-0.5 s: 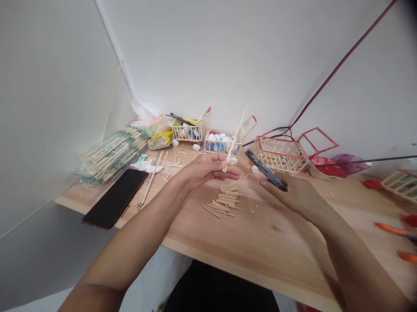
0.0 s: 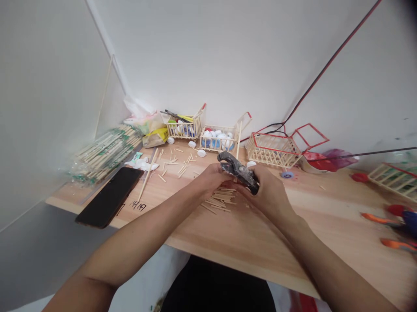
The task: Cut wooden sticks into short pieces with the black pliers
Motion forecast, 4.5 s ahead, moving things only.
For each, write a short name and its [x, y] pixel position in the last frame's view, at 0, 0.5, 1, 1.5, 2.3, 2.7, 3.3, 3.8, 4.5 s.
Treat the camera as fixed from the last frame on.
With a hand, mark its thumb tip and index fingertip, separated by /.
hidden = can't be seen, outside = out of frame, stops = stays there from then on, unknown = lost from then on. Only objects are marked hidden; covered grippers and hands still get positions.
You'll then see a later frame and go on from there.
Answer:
black pliers: [238, 172] [244, 168] [261, 170] [254, 177] [248, 176] [240, 176] [239, 177] [237, 177] [265, 157]
long wooden stick: [238, 146] [240, 145] [247, 135] [255, 150] [246, 156] [239, 158] [240, 156] [237, 158] [242, 171]
short wooden stick piece: [225, 160] [229, 161] [233, 162] [237, 173] hidden hidden hidden hidden [220, 171]
left hand: [244, 177]/[240, 175] [248, 174]/[238, 176] [237, 169]/[234, 172] [240, 179]/[239, 183] [234, 181]/[233, 183] [228, 183]/[226, 184] [227, 183]/[225, 183] [226, 183]/[223, 184] [219, 177]/[217, 178]
right hand: [235, 184]/[245, 178] [237, 181]/[246, 179] [260, 179]/[262, 192] [254, 184]/[258, 199] [246, 185]/[264, 198] [238, 184]/[257, 200] [236, 184]/[252, 200] [235, 185]/[250, 201] [261, 167]/[265, 186]

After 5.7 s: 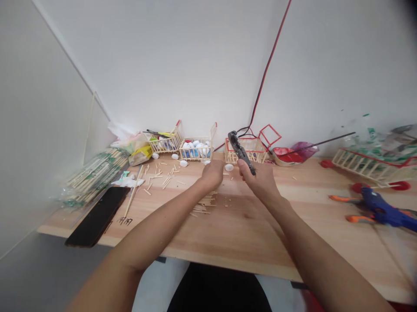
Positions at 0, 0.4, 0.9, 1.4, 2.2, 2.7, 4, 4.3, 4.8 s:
black pliers: [242, 153] [242, 152] [254, 146] [266, 143] [268, 142] [262, 145] [255, 149] [250, 150] [236, 162]
long wooden stick: [217, 175] [217, 175] [217, 175] [217, 175] [217, 175] [217, 175] hidden [222, 167] [219, 177]
short wooden stick piece: hidden [226, 171] [237, 167] [246, 164] [246, 163] [243, 165] [240, 167] [237, 169] [224, 181]
left hand: [223, 172]/[225, 173] [222, 171]/[222, 172] [239, 167]/[233, 174] [231, 174]/[230, 174] [231, 178]/[234, 180] [174, 162]/[175, 165] [216, 175]/[216, 172] [218, 175]/[216, 174] [220, 178]/[220, 183]
right hand: [238, 160]/[244, 177] [237, 160]/[242, 176] [243, 158]/[245, 163] [251, 153]/[253, 158] [254, 153]/[255, 158] [249, 154]/[251, 160] [245, 157]/[247, 161] [241, 160]/[243, 165] [224, 170]/[233, 182]

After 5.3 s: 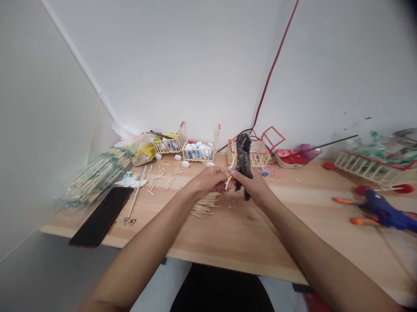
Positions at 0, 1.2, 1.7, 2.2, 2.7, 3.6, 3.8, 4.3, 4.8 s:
black pliers: [244, 161] [254, 156] [254, 157] [248, 158] [236, 162] [234, 174] [233, 175] [229, 175] [225, 176]
long wooden stick: [231, 171] [237, 164] [239, 161] [233, 168] [224, 172] [222, 161] [222, 162] [219, 165] [217, 165]
short wooden stick piece: [227, 184] [233, 175] [233, 176] [229, 179] [225, 184] [217, 171] [216, 172] [214, 173] [211, 175]
left hand: [237, 173]/[231, 182] [235, 180]/[237, 187] [234, 182]/[237, 188] [230, 174]/[232, 179] [233, 180]/[229, 184] [220, 176]/[218, 180] [219, 177]/[217, 181] [217, 178]/[215, 181] [213, 180]/[212, 182]
right hand: [230, 170]/[234, 180] [235, 164]/[237, 177] [235, 164]/[236, 177] [231, 168]/[235, 178] [227, 173]/[232, 178] [232, 181]/[241, 196] [230, 181]/[236, 194] [227, 182]/[243, 193] [222, 183]/[238, 195]

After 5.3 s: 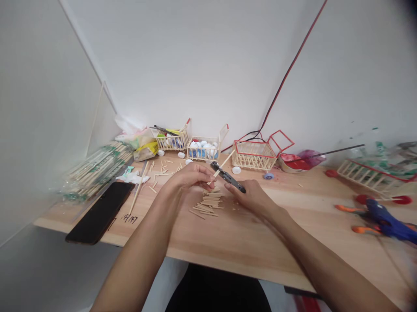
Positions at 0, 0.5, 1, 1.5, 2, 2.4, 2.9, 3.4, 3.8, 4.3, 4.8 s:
black pliers: [228, 178] [227, 177] [227, 176] [227, 177] [232, 174] [238, 169] [244, 164] [252, 168] [248, 169] [245, 168] [246, 167]
long wooden stick: [222, 166] [223, 163] [221, 165] [224, 167] [244, 205] [244, 205] [249, 200] [241, 181] [237, 181] [233, 177] [233, 173]
short wooden stick piece: [215, 175] [215, 174] [215, 174] [215, 176] [211, 176] hidden hidden hidden [233, 172] stops
left hand: [218, 181]/[215, 182] [219, 181]/[215, 182] [219, 181]/[215, 182] [218, 181]/[214, 182] [212, 181]/[209, 182] [235, 199]/[235, 204] [239, 200]/[241, 205] [233, 177]/[235, 179] [233, 173]/[231, 176] [234, 177]/[230, 184] [236, 178]/[231, 185]
right hand: [225, 184]/[242, 197] [225, 184]/[239, 197] [225, 183]/[236, 196] [225, 184]/[235, 195] [231, 180]/[241, 189] [236, 176]/[245, 185] [239, 171]/[247, 184] [242, 176]/[246, 184] [238, 180]/[241, 185] [230, 178]/[237, 187] [230, 178]/[232, 183]

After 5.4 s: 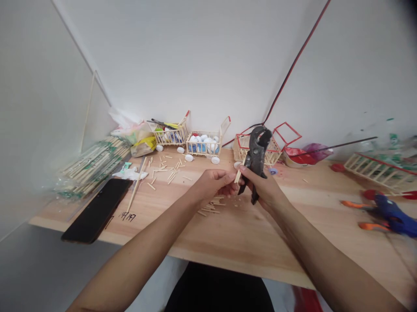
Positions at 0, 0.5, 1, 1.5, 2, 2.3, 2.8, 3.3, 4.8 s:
black pliers: [255, 159] [258, 157] [260, 158] [264, 156] [255, 159] [248, 161] [243, 166] [242, 173] [231, 173]
long wooden stick: [239, 172] [242, 169] [242, 168] [247, 164] [239, 168] [235, 171] [213, 149] [222, 158] [220, 167]
short wooden stick piece: [237, 177] [239, 175] [238, 175] [243, 172] [234, 176] [226, 168] [211, 155] [219, 162] [216, 171]
left hand: [241, 175]/[240, 186] [244, 180]/[243, 183] [246, 181]/[240, 186] [186, 158]/[191, 157] [237, 172]/[234, 178] [240, 179]/[234, 184] [217, 159]/[213, 163] [221, 169]/[219, 173] [214, 175]/[214, 182]
right hand: [238, 166]/[240, 175] [240, 165]/[240, 171] [241, 164]/[241, 172] [245, 162]/[246, 169] [237, 168]/[236, 177] [232, 171]/[236, 181] [238, 171]/[241, 184] [238, 177]/[237, 190] [228, 179]/[245, 197]

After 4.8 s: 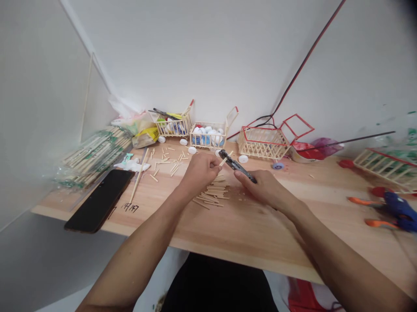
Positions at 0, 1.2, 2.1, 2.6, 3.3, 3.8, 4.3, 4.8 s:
black pliers: [237, 166] [231, 168] [229, 165] [237, 160] [242, 157] [242, 159] [240, 159] [244, 153]
long wooden stick: [225, 159] [220, 161] [217, 159] [181, 235] hidden hidden hidden hidden
short wooden stick piece: [222, 164] [217, 165] [214, 162] [212, 168] hidden hidden hidden hidden
left hand: [219, 168]/[219, 175] [216, 170]/[215, 176] [215, 168]/[213, 172] [207, 172]/[206, 176] [228, 209]/[224, 208] [198, 229]/[200, 230] [137, 176]/[136, 179] [164, 166]/[166, 169]
right hand: [233, 172]/[250, 191] [229, 174]/[246, 191] [228, 171]/[241, 185] [234, 166]/[243, 178] [242, 162]/[246, 173] [241, 164]/[244, 171] [240, 165]/[244, 174] [240, 165]/[243, 171]

